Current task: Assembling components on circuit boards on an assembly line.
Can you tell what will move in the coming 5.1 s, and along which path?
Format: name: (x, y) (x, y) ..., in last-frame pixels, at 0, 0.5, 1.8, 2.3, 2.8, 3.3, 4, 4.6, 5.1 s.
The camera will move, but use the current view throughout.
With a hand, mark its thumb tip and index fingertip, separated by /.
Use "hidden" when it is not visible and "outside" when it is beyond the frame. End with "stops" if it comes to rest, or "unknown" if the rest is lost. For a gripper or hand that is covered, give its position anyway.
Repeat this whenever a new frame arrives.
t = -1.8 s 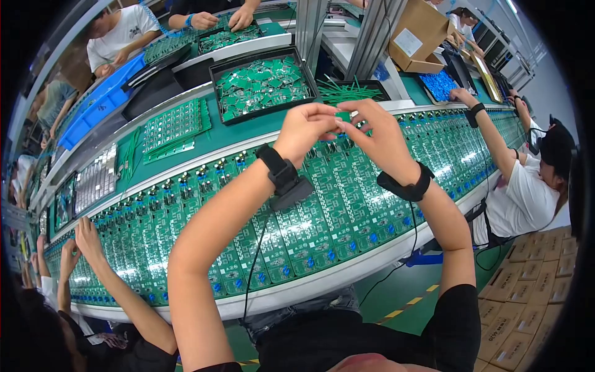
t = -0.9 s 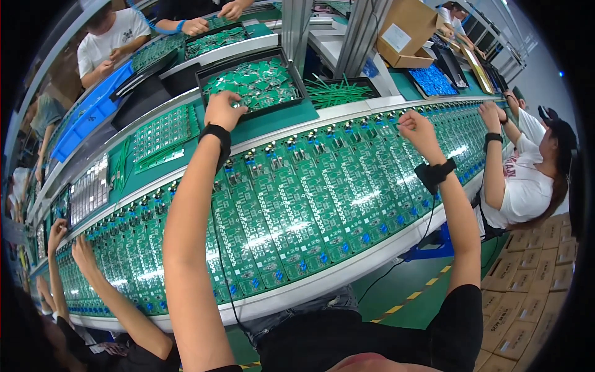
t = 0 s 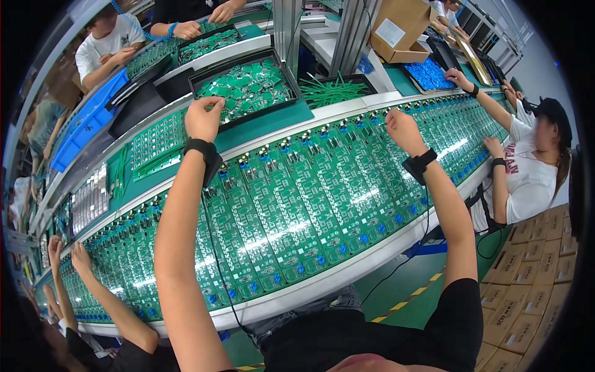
small green circuit board: (221, 103) (267, 112) (390, 126) (383, 123) (381, 122) hidden hidden hidden hidden
small green circuit board: hidden hidden hidden (226, 100) (226, 101) (233, 102) (260, 113) (312, 127) (401, 129)
left hand: (220, 102)/(219, 97) (260, 105)/(261, 102) (229, 104)/(222, 104) (224, 103)/(222, 99) (224, 96)/(223, 95) (232, 98)/(231, 97) (256, 113)/(255, 108) (310, 127)/(312, 123) (237, 113)/(230, 108)
right hand: (389, 127)/(389, 122) (387, 123)/(388, 117) (392, 129)/(392, 123) (384, 127)/(385, 122) (384, 126)/(385, 123) (383, 122)/(383, 121) (374, 122)/(375, 118) (318, 131)/(316, 127) (402, 130)/(401, 128)

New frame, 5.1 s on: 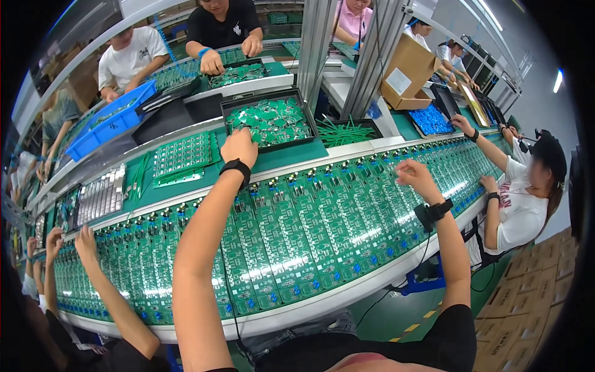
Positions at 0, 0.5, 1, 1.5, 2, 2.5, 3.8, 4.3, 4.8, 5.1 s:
small green circuit board: (398, 171) (401, 167) (400, 164) (397, 160) (392, 155) hidden hidden hidden hidden hidden
small green circuit board: hidden hidden hidden (258, 134) (263, 138) (270, 257) (385, 158) (388, 162) (388, 161) hidden
left hand: (254, 144)/(247, 139) (255, 144)/(249, 133) (255, 144)/(248, 139) (259, 137)/(255, 135) (265, 138)/(263, 138) (271, 259)/(268, 254) (249, 134)/(243, 127) (248, 138)/(242, 131) (246, 124)/(242, 124) (240, 124)/(238, 124)
right hand: (399, 172)/(397, 171) (402, 168)/(402, 164) (399, 165)/(399, 163) (399, 164)/(397, 162) (396, 158)/(395, 158) (391, 156)/(388, 157) (386, 162)/(385, 157) (390, 166)/(390, 161) (391, 165)/(390, 162) (385, 157)/(385, 157)

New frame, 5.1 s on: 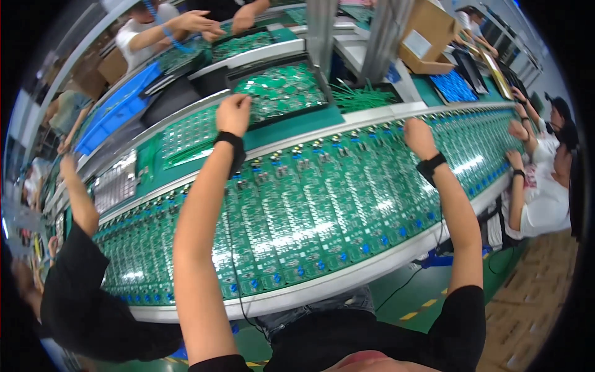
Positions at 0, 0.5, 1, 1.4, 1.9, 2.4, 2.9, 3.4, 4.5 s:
small green circuit board: (248, 99) (250, 95) (329, 116) (327, 134) (439, 144) (443, 145) (438, 150) (440, 149) (446, 136)
small green circuit board: hidden hidden hidden hidden hidden hidden hidden (273, 88) (291, 240)
left hand: (249, 99)/(247, 99) (253, 98)/(248, 96) (319, 119)/(318, 115) (321, 133)/(319, 126) (262, 101)/(255, 90) (268, 100)/(263, 90) (262, 99)/(258, 91) (279, 98)/(272, 83) (291, 251)/(291, 235)
right hand: (409, 129)/(408, 129) (408, 132)/(411, 130) (341, 125)/(340, 109) (336, 138)/(333, 132) (440, 143)/(436, 137) (442, 148)/(443, 146) (437, 150)/(444, 148) (441, 150)/(444, 146) (446, 137)/(448, 137)

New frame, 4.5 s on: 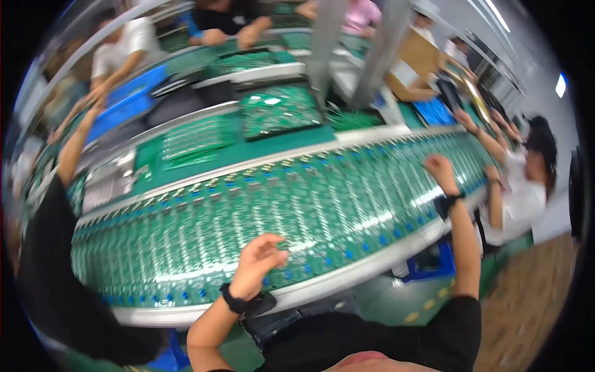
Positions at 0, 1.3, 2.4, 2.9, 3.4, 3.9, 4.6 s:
small green circuit board: (426, 163) (410, 153) hidden hidden hidden hidden hidden
small green circuit board: (284, 246) (286, 247) (285, 224) (287, 223) (289, 228) (291, 228) (321, 216)
left hand: (283, 255)/(284, 241) (284, 247)/(287, 244) (276, 230)/(275, 220) (276, 223)/(283, 225) (284, 225)/(294, 238) (290, 226)/(297, 238) (288, 237)/(297, 246)
right hand: (426, 164)/(428, 164) (408, 158)/(411, 157) (302, 230)/(297, 217) (295, 224)/(290, 217) (300, 235)/(287, 224) (302, 232)/(292, 227) (331, 219)/(328, 211)

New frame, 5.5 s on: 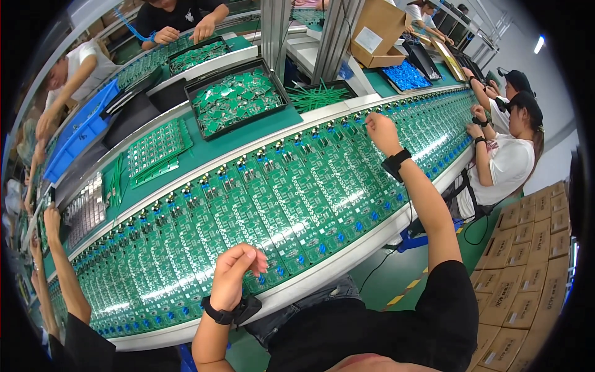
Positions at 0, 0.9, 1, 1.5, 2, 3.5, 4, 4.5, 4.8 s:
small green circuit board: hidden hidden hidden (257, 87) (292, 73) (381, 115) (380, 114) (380, 114) (376, 114)
left hand: (251, 251)/(260, 259) (256, 248)/(267, 256) (260, 248)/(270, 256) (266, 244)/(278, 251) (269, 245)/(280, 253) (268, 251)/(279, 259) (271, 250)/(281, 258) unknown
right hand: (368, 125)/(369, 122) (360, 113)/(361, 112) (331, 102)/(334, 99) (259, 91)/(261, 85) (295, 78)/(294, 72) (381, 118)/(382, 117) stops

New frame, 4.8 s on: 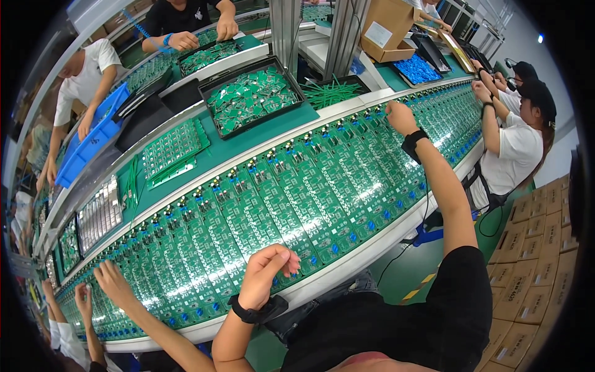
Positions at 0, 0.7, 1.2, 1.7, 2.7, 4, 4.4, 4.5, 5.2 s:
small green circuit board: hidden hidden (279, 83) (339, 79) (389, 109) (387, 110) (385, 111) (384, 111) hidden
left hand: (286, 252)/(296, 260) (293, 250)/(304, 257) (297, 250)/(308, 257) (302, 253)/(312, 261) (300, 253)/(297, 276) (305, 253)/(304, 270) (305, 253)/(306, 270) (306, 252)/(307, 269) (313, 244)/(313, 261)
right hand: (392, 114)/(390, 111) (293, 90)/(293, 84) (285, 86)/(280, 81) (342, 85)/(342, 79) (391, 113)/(389, 112) (390, 115)/(390, 112) (390, 115)/(388, 112) (389, 113)/(387, 111) (386, 107)/(386, 106)

